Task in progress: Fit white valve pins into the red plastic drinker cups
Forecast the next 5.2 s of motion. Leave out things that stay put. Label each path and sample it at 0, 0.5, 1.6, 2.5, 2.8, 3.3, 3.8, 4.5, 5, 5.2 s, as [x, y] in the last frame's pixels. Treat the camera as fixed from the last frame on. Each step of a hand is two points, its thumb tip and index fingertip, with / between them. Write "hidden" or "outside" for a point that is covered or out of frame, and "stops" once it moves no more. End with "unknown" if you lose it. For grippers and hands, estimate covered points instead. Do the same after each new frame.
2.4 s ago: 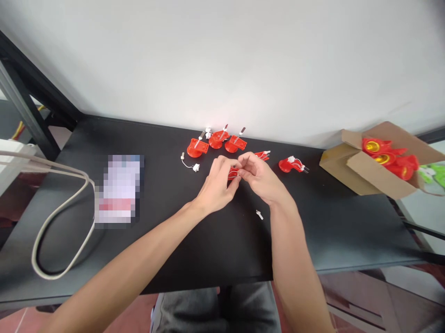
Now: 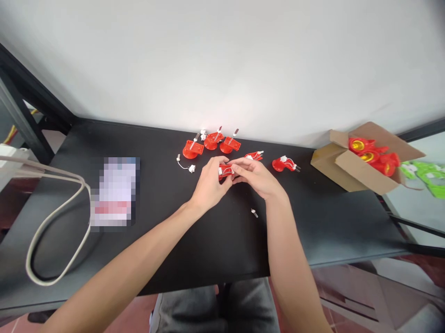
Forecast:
red plastic drinker cup with white wire: [225, 171] [218, 163] [212, 161] stops
red plastic drinker cup with white wire: [254, 157] [254, 157] [232, 178] stops
left hand: [228, 176]/[228, 164] [214, 171]/[222, 154] [237, 184]/[244, 171] [236, 182]/[238, 172] [235, 183]/[237, 170] [235, 183]/[237, 171] [235, 183]/[237, 172] stops
right hand: [230, 167]/[226, 167] [243, 155]/[240, 151] [234, 172]/[229, 170] [238, 173]/[237, 175] [239, 174]/[238, 175] [237, 177]/[237, 178] [235, 176]/[237, 178] [233, 175]/[235, 176] [233, 175]/[232, 173] [233, 174]/[235, 172]

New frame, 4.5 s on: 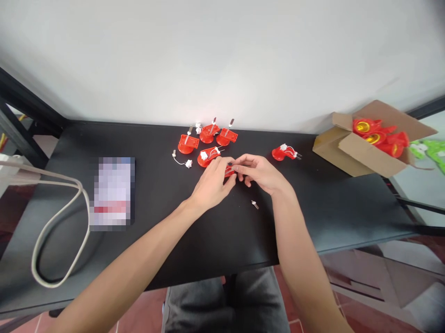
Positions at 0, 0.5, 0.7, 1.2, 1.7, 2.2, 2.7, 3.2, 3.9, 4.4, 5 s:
small white valve pin: [254, 204] [254, 204] [254, 204] [254, 204] [251, 203] [249, 149] [243, 157] [241, 163] [240, 165] stops
right hand: [231, 168]/[233, 169] [230, 168]/[229, 166] [230, 167]/[232, 165] [241, 166]/[241, 163] [255, 203]/[255, 209] [247, 152]/[249, 154] [245, 160]/[244, 157] [244, 162]/[245, 165] [245, 164]/[243, 168] [243, 164]/[243, 169] [240, 163]/[241, 169]

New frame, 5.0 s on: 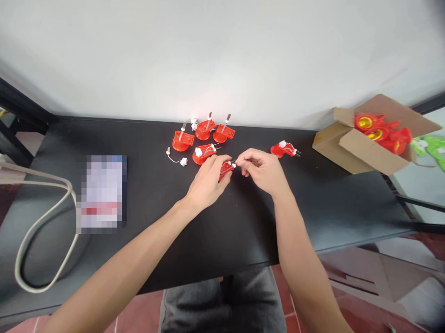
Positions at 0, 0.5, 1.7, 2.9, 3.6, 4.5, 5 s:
left hand: [228, 173]/[232, 161] [230, 171]/[228, 156] [230, 169]/[230, 159] [232, 172]/[236, 162] [233, 173]/[236, 163] [235, 173]/[238, 163] [238, 175]/[236, 163]

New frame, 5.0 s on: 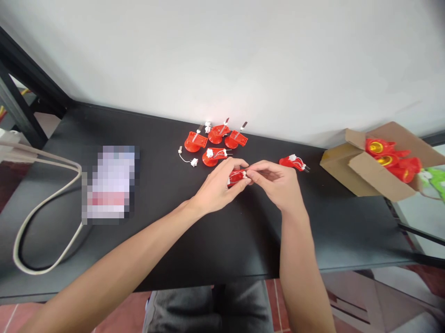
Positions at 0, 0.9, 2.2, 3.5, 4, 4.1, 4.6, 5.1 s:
small white valve pin: [245, 174] [245, 174] hidden hidden hidden hidden hidden [271, 166]
left hand: [249, 181]/[248, 169] [247, 182]/[248, 170] [239, 175]/[241, 169] [249, 174]/[248, 171] [245, 174]/[244, 167] [246, 174]/[245, 168] [240, 174]/[243, 169] [240, 169]/[242, 171]
right hand: [247, 174]/[246, 175] [245, 175]/[246, 177] [239, 172]/[239, 173] [224, 295]/[222, 279] [223, 288]/[218, 269] unknown

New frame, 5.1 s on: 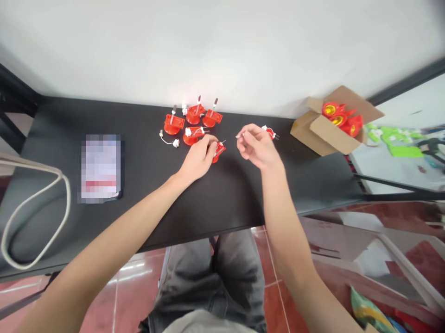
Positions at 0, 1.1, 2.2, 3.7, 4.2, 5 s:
red plastic drinker cup with white wire: [218, 151] [209, 148] stops
small white valve pin: [238, 136] [223, 143] [221, 145] [216, 145] stops
left hand: [216, 144]/[219, 146] [218, 146]/[220, 148] [216, 153]/[216, 140] [215, 149]/[215, 141] [214, 150]/[215, 142] [217, 149]/[218, 143]
right hand: [245, 137]/[244, 140] [225, 141]/[223, 143] [222, 144]/[224, 148] [220, 144]/[218, 150] [216, 146]/[221, 146] [216, 143]/[218, 146]

